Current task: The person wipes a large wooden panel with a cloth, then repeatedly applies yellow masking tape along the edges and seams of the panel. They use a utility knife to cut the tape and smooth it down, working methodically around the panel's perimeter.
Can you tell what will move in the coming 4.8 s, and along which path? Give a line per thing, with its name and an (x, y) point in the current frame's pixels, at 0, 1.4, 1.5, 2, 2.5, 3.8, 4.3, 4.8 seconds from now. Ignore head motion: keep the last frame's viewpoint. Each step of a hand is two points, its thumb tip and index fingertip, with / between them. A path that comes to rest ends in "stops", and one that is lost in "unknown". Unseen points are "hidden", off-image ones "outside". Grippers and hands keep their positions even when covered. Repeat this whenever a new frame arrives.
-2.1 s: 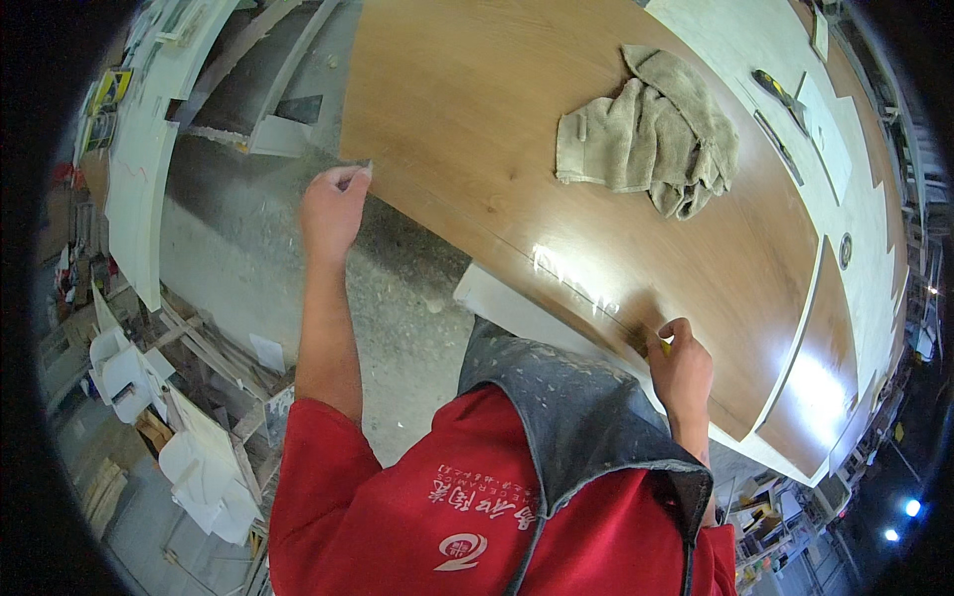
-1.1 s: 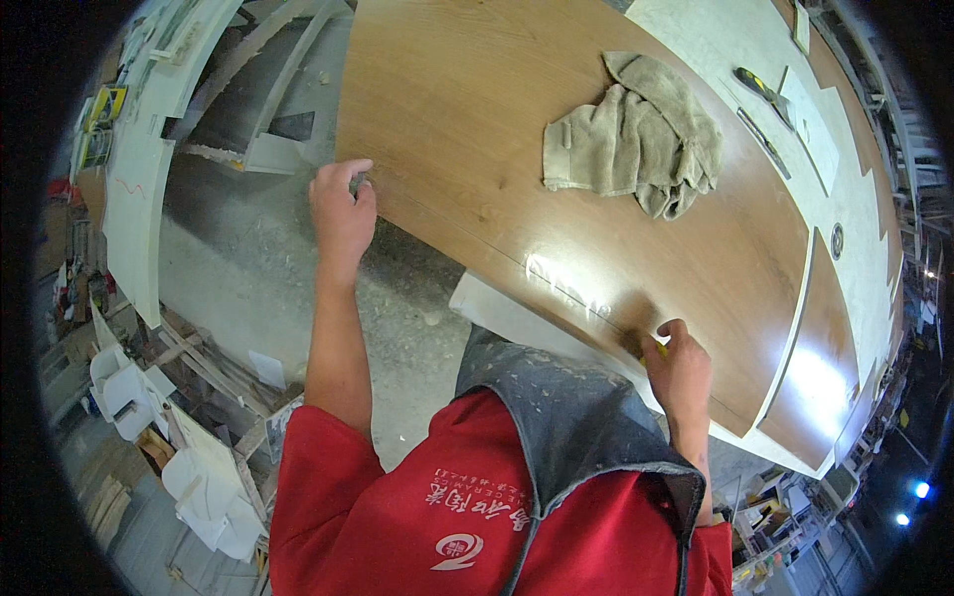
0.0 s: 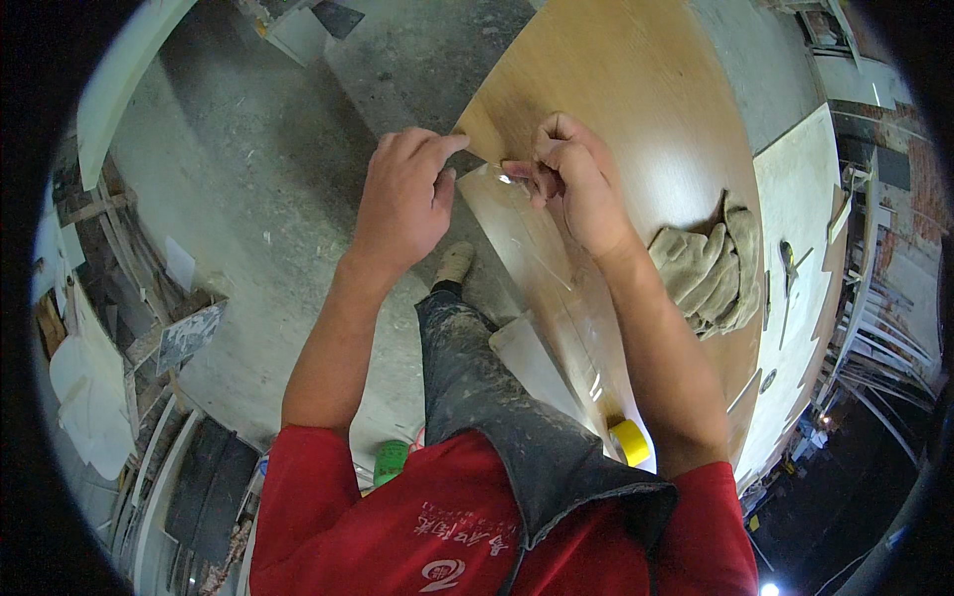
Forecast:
left hand: (444, 172)/(463, 138) (570, 214)/(563, 208) (582, 218)/(574, 209) (556, 186)/(547, 180) (499, 161)/(507, 134) (462, 23)/(466, 9) (478, 20)/(482, 3) (563, 187)/(578, 155)
right hand: (544, 144)/(531, 157) (611, 336)/(628, 322) (617, 327)/(635, 314) (625, 338)/(637, 334) (618, 317)/(632, 319) (537, 129)/(575, 137) (616, 310)/(632, 318) (646, 412)/(656, 410)

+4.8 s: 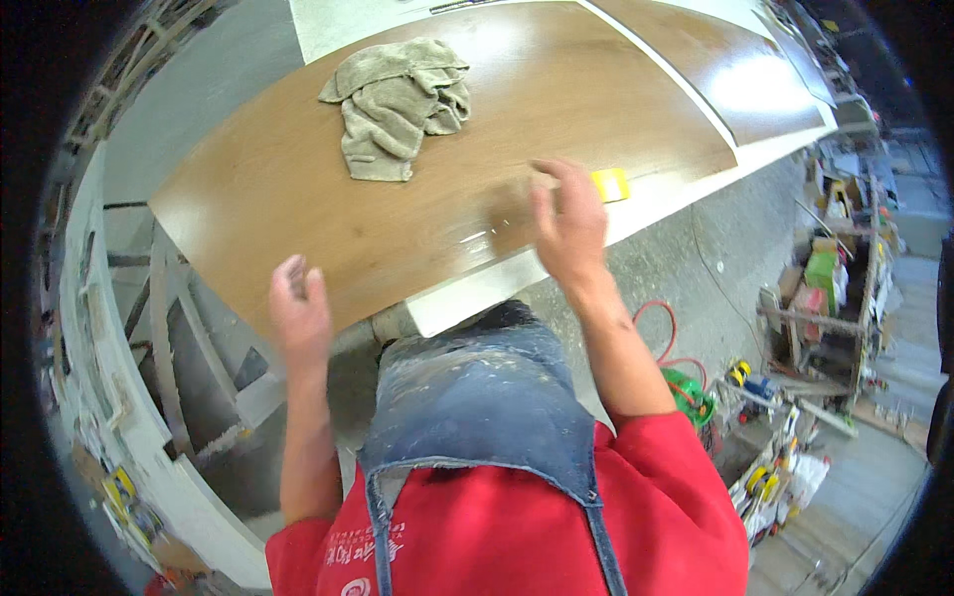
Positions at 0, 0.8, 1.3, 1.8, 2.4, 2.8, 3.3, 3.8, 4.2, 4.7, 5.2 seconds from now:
yellow tape roll: (610, 185) (580, 211) (622, 193) (706, 152) (748, 146) (747, 147) (742, 151) (739, 152) stops
left hand: (310, 273)/(292, 258) (498, 183)/(450, 162) (471, 204)/(424, 186) (465, 203)/(420, 189) (651, 209)/(636, 208) (719, 179)/(716, 172) (715, 175)/(715, 170) (714, 179)/(714, 172) (717, 178)/(707, 161) (716, 183)/(700, 155) (715, 184)/(708, 158)
right hand: (534, 183)/(541, 165) (584, 206)/(586, 200) (643, 195)/(644, 183) (713, 161)/(710, 153) (763, 154)/(748, 138) (755, 153)/(742, 139) (747, 156)/(742, 144) (744, 157)/(738, 144) (742, 159)/(739, 149) stops

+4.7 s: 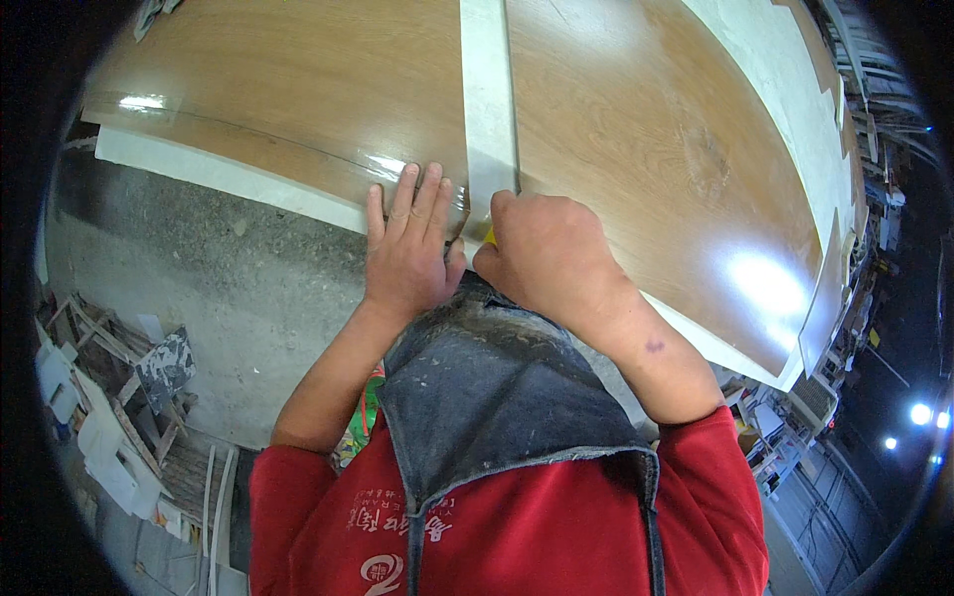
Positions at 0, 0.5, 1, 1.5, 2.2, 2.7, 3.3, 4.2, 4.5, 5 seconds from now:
yellow tape roll: (490, 235) (487, 235) (493, 233) (515, 239) (533, 265) (530, 263) (590, 233) (542, 255) (543, 255) (553, 251)
metal utility knife: hidden hidden hidden hidden hidden outside outside (489, 206) (478, 210) (476, 202)
left hand: (453, 248)/(445, 183) (452, 249)/(469, 203) (280, 147)/(247, 113) (273, 86)/(219, 82) (137, 69)/(116, 81) outside outside (503, 246)/(499, 232) (510, 254)/(497, 232) (526, 255)/(510, 233)
right hand: (490, 251)/(513, 234) (493, 248)/(508, 231) (495, 249)/(514, 226) (509, 260)/(520, 207) (522, 295)/(545, 286) (517, 287)/(553, 266) (623, 164)/(669, 130) (544, 168)/(513, 163) (516, 177)/(500, 174) (516, 170)/(495, 166)

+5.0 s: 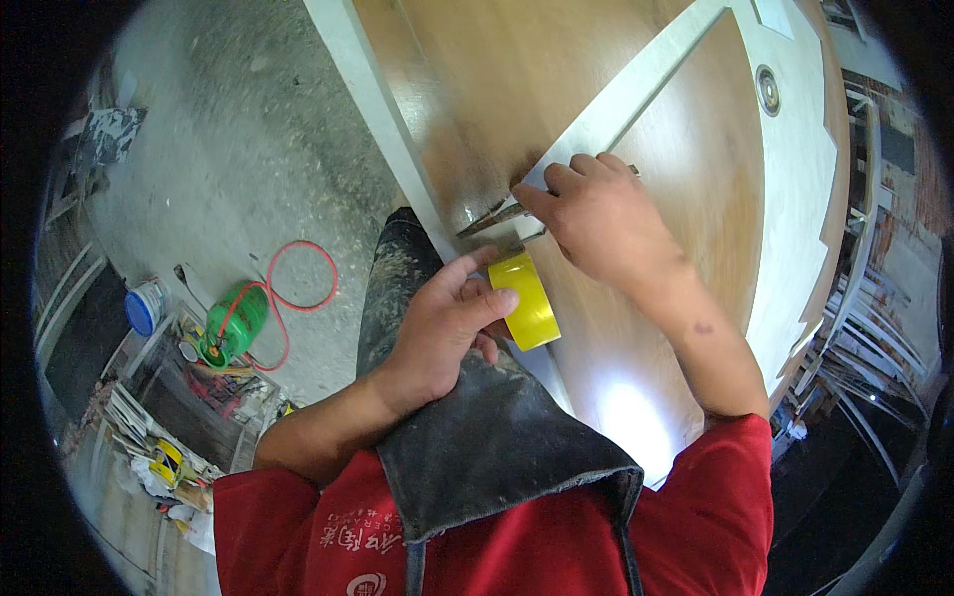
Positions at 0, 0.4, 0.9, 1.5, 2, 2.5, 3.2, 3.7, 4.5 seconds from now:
yellow tape roll: (523, 301) (524, 301) (523, 299) (521, 318) (437, 106) outside outside (661, 148) (692, 284)
metal utility knife: (504, 213) (588, 183) (490, 214) (676, 211) (588, 284) (497, 247) (414, 367) (368, 411) (631, 404)
left hand: (509, 291)/(498, 258) (509, 292)/(496, 257) (506, 287)/(495, 258) (507, 306)/(504, 274) (404, 142)/(417, 56) (500, 22)/(567, 21) (504, 20)/(570, 22) (595, 128)/(654, 147) (654, 232)/(700, 240)
right hand: (553, 214)/(538, 196) (632, 195)/(608, 166) (535, 218)/(535, 212) (682, 224)/(681, 197) (562, 309)/(572, 276) (466, 262)/(499, 246) (388, 377)/(420, 360) (360, 413)/(366, 390) (619, 413)/(624, 404)

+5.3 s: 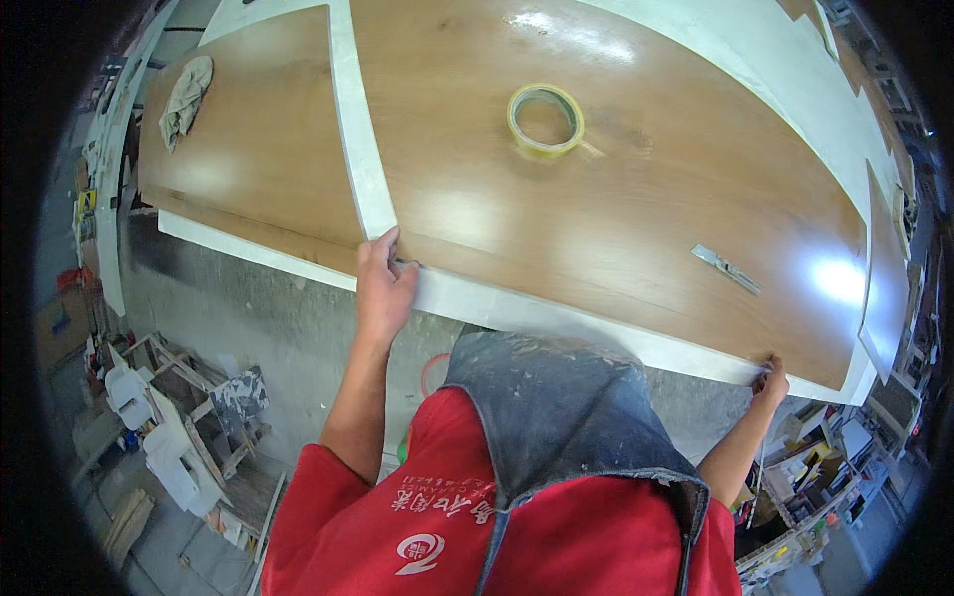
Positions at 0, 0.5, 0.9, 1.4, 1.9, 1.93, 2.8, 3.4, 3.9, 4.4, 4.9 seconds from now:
narrow wood-grain edge strip: (619, 307) (636, 320) (634, 318) (620, 312) (625, 311) (625, 310) (627, 313) (627, 314) (619, 317) (620, 319) (621, 326)
left hand: (411, 266)/(397, 230) (376, 261)/(364, 230) (379, 254)/(368, 225) (403, 263)/(388, 226) (408, 265)/(395, 227) (408, 265)/(395, 228) (408, 267)/(396, 230) (408, 268)/(394, 229) (404, 266)/(392, 229) (405, 269)/(393, 231) (381, 259)/(367, 226)
right hand: (776, 354)/(769, 366) (765, 347)/(758, 358) (765, 351)/(762, 358) (773, 351)/(767, 360) (775, 350)/(769, 358) (775, 350)/(769, 357) (777, 348)/(770, 358) (776, 349)/(770, 357) (775, 349)/(769, 357) (776, 351)/(770, 357) (755, 352)/(747, 359)

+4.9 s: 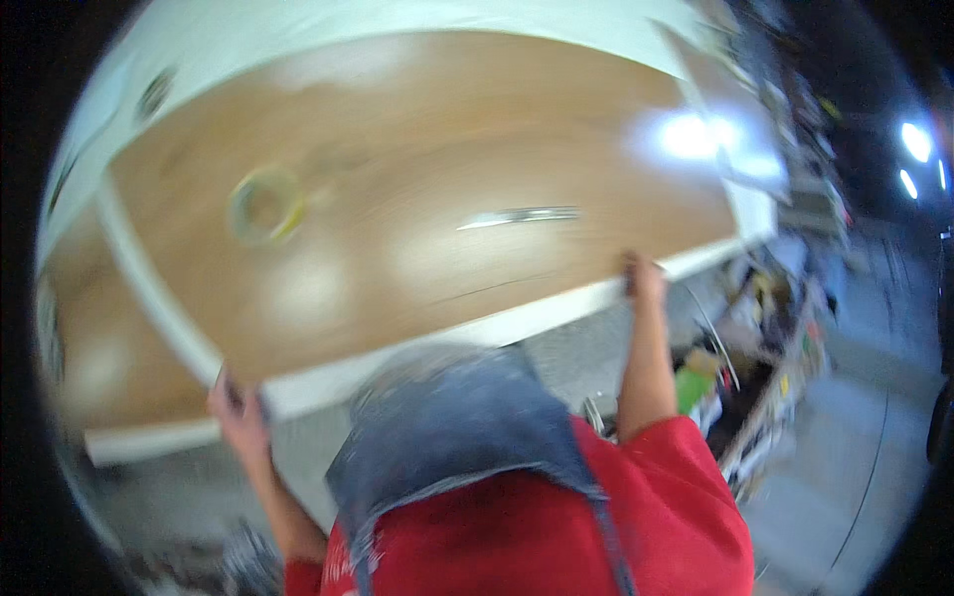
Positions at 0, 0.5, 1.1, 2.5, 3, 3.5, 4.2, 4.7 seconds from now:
yellow tape roll: (267, 206) (267, 206) (267, 206) (322, 210) (373, 348) (360, 372) (384, 361) (610, 257)
narrow wood-grain edge strip: (499, 301) (496, 265) stops
left hand: (250, 386)/(225, 366) (220, 386)/(215, 384) (292, 407)/(270, 397) (312, 207)/(308, 205) (346, 333)/(339, 330) (335, 390)/(320, 393) (318, 379)/(314, 375) (225, 363)/(225, 365)
right hand: (630, 254)/(628, 264) (688, 270)/(692, 267) (722, 231)/(727, 224) (526, 252)/(520, 228) (401, 335)/(378, 290) (385, 399)/(378, 364) (406, 396)/(394, 365) (622, 263)/(628, 257)

